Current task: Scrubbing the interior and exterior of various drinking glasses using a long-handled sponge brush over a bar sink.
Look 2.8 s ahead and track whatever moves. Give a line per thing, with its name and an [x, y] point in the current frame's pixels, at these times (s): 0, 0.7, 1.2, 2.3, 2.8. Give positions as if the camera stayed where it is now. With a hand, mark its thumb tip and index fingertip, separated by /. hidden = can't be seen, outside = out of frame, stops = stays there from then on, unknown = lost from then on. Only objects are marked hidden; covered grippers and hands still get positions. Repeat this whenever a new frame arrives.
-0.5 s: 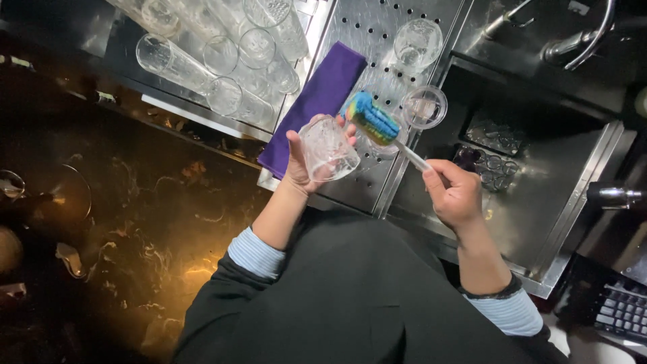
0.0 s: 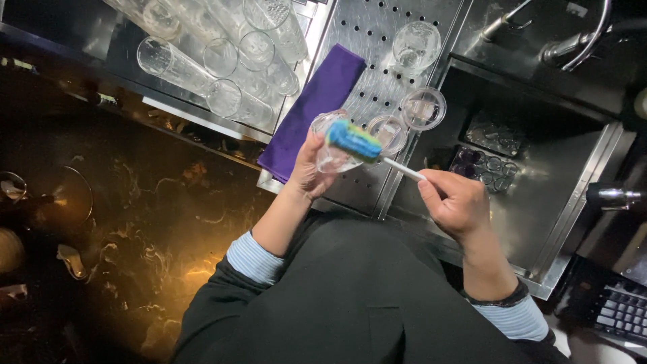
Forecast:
blue and yellow sponge brush with white handle: [372, 154] [362, 158] [371, 146] [401, 126] [350, 173]
left hand: [322, 133]/[335, 120] [309, 126]/[344, 122] [302, 118]/[343, 110] [293, 142]/[343, 114] [303, 129]/[348, 145]
right hand: [421, 177]/[416, 178] [415, 179]/[412, 179] [414, 172]/[409, 171] [434, 163]/[428, 162] [402, 186]/[398, 185]

